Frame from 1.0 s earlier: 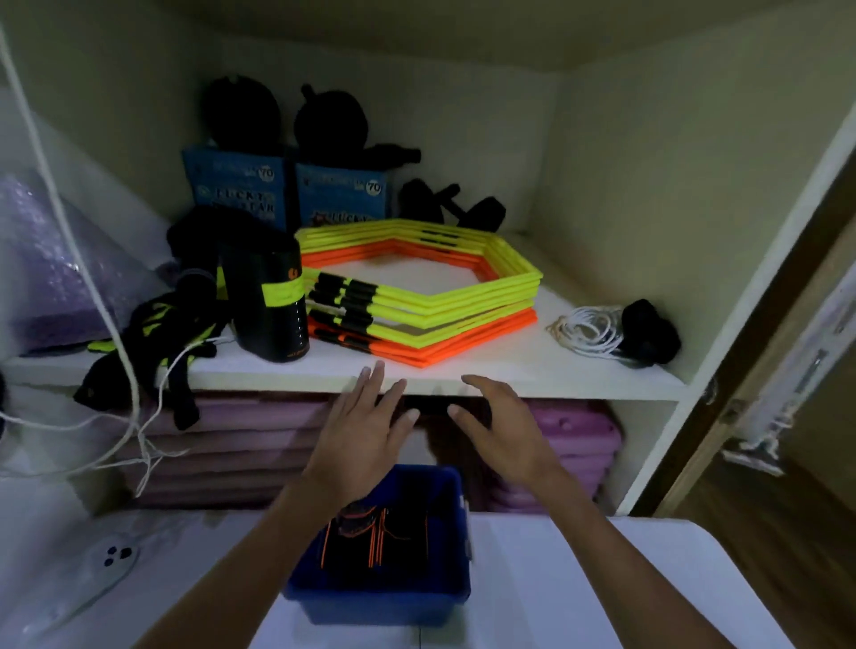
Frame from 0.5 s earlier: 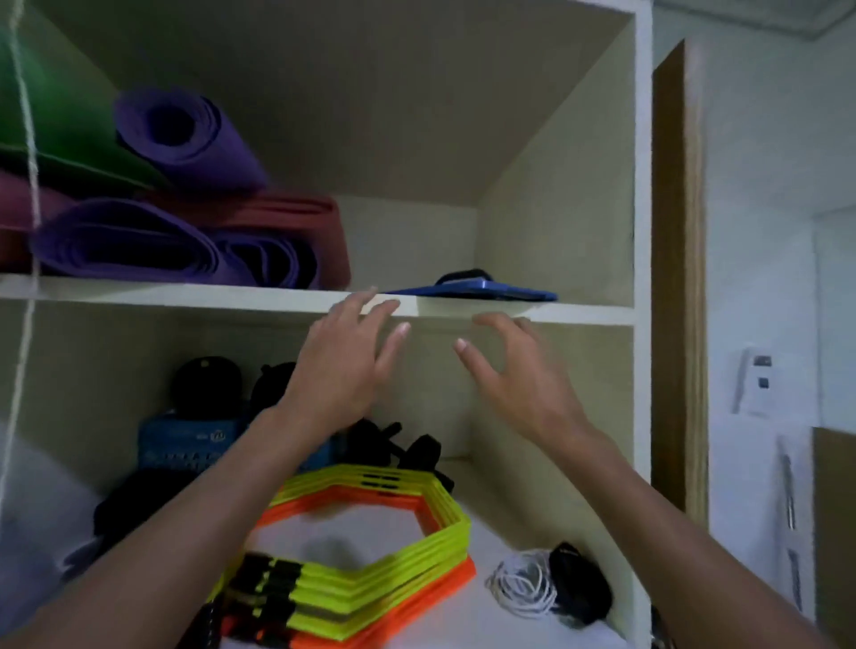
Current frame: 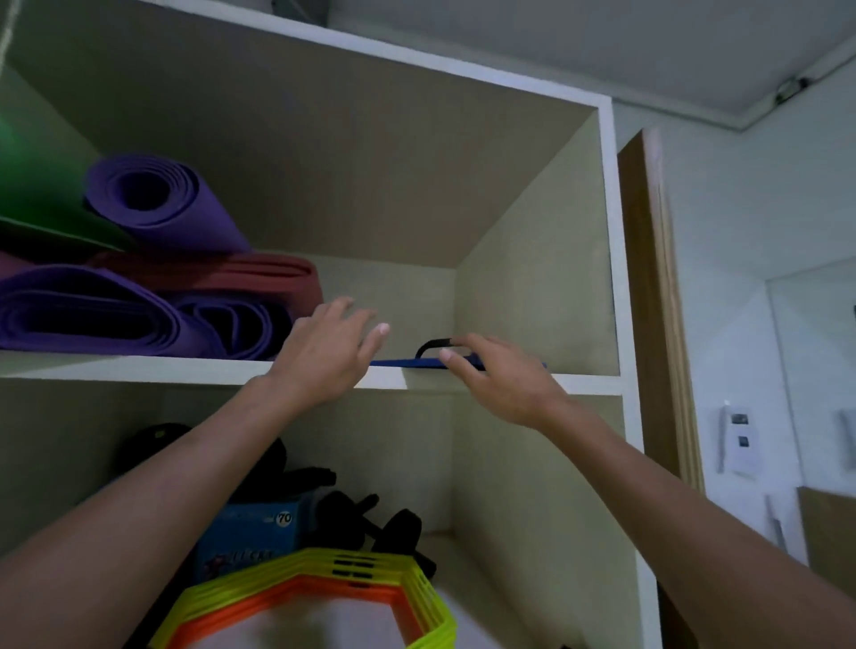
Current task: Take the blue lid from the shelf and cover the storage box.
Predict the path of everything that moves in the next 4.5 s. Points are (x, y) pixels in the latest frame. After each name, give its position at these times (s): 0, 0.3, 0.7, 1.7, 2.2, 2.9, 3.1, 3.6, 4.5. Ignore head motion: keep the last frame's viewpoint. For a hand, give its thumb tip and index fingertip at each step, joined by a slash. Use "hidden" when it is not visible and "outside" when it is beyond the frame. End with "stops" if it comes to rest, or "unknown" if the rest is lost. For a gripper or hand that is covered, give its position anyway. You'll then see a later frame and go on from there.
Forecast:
blue plastic lid with black handle: (439, 361) (465, 362) (466, 364) (440, 378) outside outside outside outside outside
left hand: (381, 325)/(373, 311) (450, 337)/(427, 316) (459, 353)/(415, 307) (397, 364)/(407, 314) outside outside outside outside outside
right hand: (445, 349)/(447, 347) (481, 339)/(493, 327) (481, 364)/(500, 339) (487, 366)/(496, 332) outside outside outside outside outside

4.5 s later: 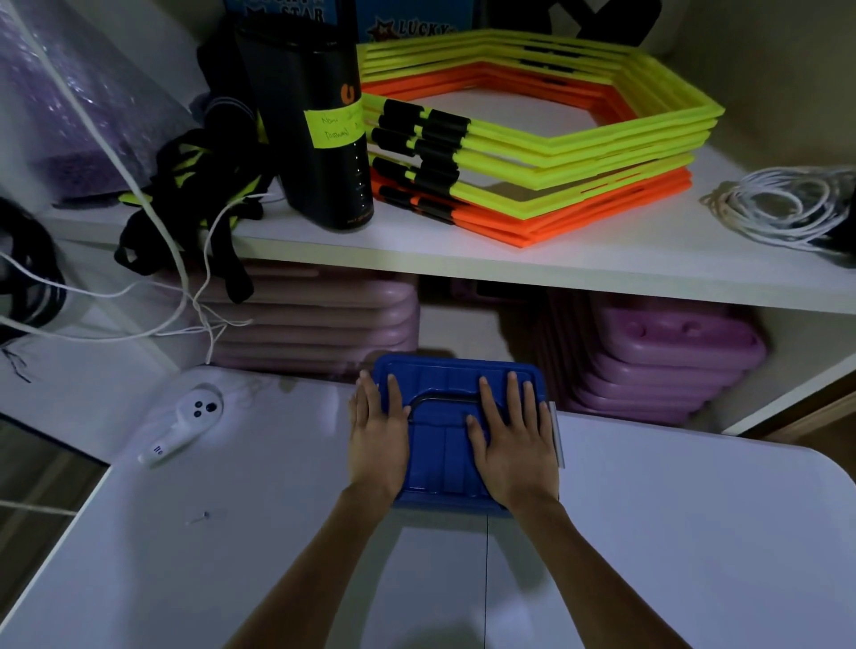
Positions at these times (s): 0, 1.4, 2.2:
left hand: (404, 417)/(385, 382) (407, 422)/(394, 399) (413, 414)/(397, 382)
right hand: (472, 418)/(490, 377) (469, 421)/(491, 382) (461, 434)/(483, 390)

